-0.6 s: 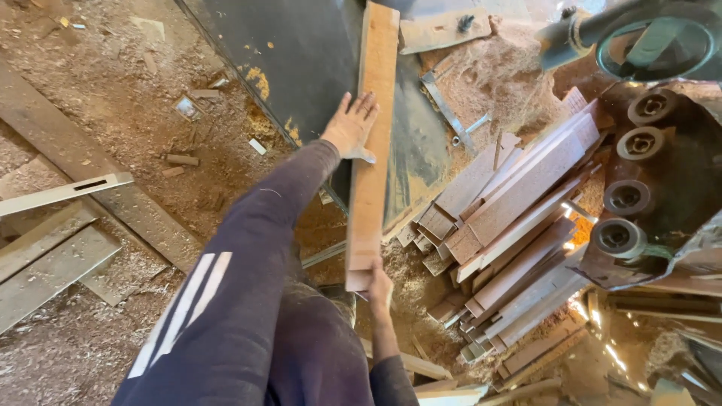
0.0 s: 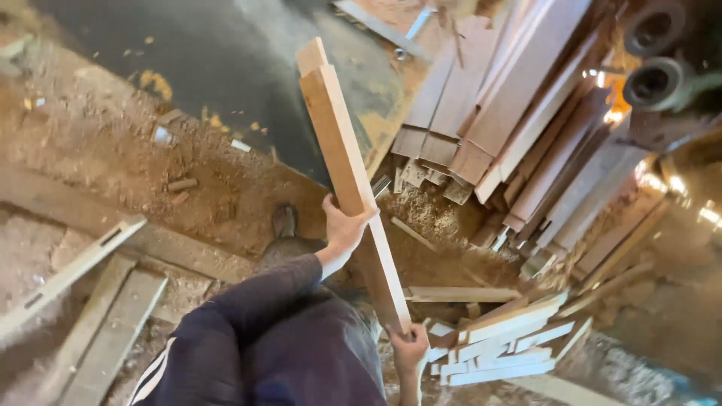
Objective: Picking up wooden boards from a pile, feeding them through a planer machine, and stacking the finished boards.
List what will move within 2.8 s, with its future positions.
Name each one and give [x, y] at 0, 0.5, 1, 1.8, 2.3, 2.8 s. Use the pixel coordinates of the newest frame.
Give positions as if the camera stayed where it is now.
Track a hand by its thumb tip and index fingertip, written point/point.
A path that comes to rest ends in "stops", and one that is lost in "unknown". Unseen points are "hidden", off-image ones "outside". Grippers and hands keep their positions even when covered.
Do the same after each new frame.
long wooden board with tenon ends: [355, 192] [416, 253] [489, 255] [538, 175] [538, 175] hidden
left hand: [378, 210]/[335, 191] [492, 338]/[495, 303] [587, 344]/[573, 308] [632, 229]/[611, 211] [555, 242]/[516, 236] [621, 281]/[621, 277]
right hand: [388, 324]/[405, 334] [425, 356]/[438, 355] outside [612, 336]/[600, 334] [615, 347]/[609, 352] [630, 256]/[626, 258]

